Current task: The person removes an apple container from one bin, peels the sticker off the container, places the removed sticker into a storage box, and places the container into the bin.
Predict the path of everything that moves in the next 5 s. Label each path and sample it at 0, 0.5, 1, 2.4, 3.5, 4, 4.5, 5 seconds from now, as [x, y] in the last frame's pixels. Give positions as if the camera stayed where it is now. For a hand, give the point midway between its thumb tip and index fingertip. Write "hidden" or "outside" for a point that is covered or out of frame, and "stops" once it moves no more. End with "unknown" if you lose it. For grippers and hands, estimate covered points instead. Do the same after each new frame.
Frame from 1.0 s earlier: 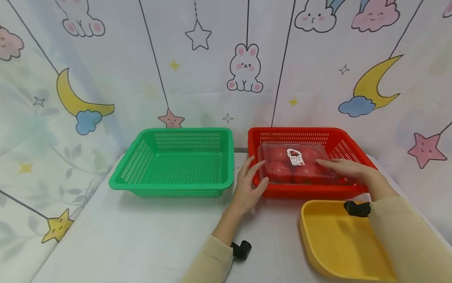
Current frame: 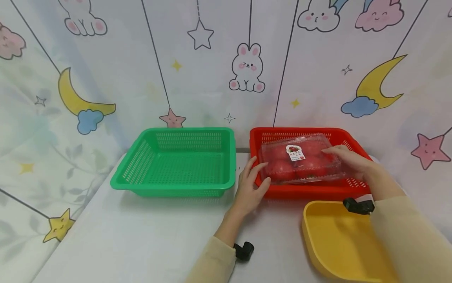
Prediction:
clear plastic container of red fruit: [305, 154] [309, 148] [303, 143] [234, 197] [232, 234] [237, 232] stops
white fruit label sticker: [302, 145] [305, 138] [301, 129] [233, 185] [233, 222] [237, 221] stops
left hand: [271, 174] [268, 169] [257, 153] [180, 186] [190, 224] [197, 222] [199, 205] [203, 202]

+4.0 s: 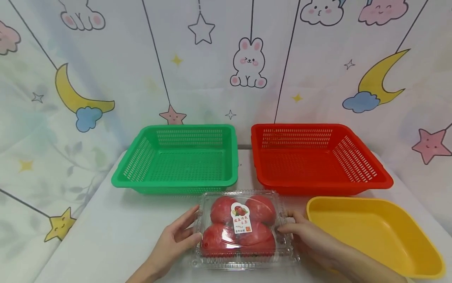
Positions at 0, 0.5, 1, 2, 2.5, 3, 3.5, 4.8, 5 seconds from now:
white fruit label sticker: [241, 218] [241, 217] [241, 217] [241, 219] [241, 218] [241, 218] [250, 207] [340, 227] [341, 235]
left hand: [200, 220] [202, 203] [205, 199] stops
right hand: [280, 223] [279, 193] [245, 200] [236, 208] [237, 210] [237, 207] [251, 196] [343, 212] [343, 221]

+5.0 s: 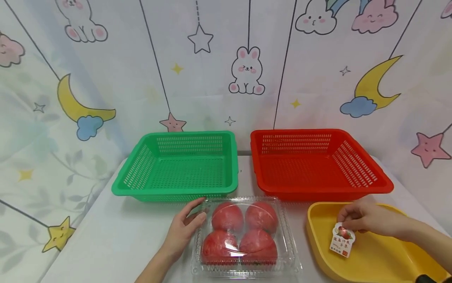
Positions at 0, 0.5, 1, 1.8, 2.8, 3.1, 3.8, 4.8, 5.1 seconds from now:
white fruit label sticker: [343, 240] [334, 246] stops
left hand: [206, 207] [206, 206] [206, 206] [206, 206] [207, 207] [201, 207] [177, 196] [164, 191] [165, 191]
right hand: [345, 226] [343, 236] [344, 222] [288, 196] [282, 214] [281, 218] [281, 222] [283, 221] [289, 223]

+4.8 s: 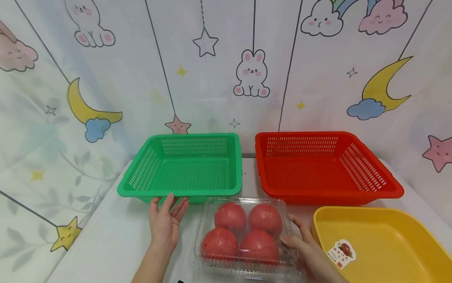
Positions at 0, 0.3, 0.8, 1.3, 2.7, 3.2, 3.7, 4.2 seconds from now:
clear plastic container of red fruit: [245, 236] [248, 238] [247, 213] [227, 177] [186, 161] [185, 169] stops
right hand: [287, 225] [294, 227] [296, 199] [269, 166] [213, 149] [210, 163] [213, 158] unknown

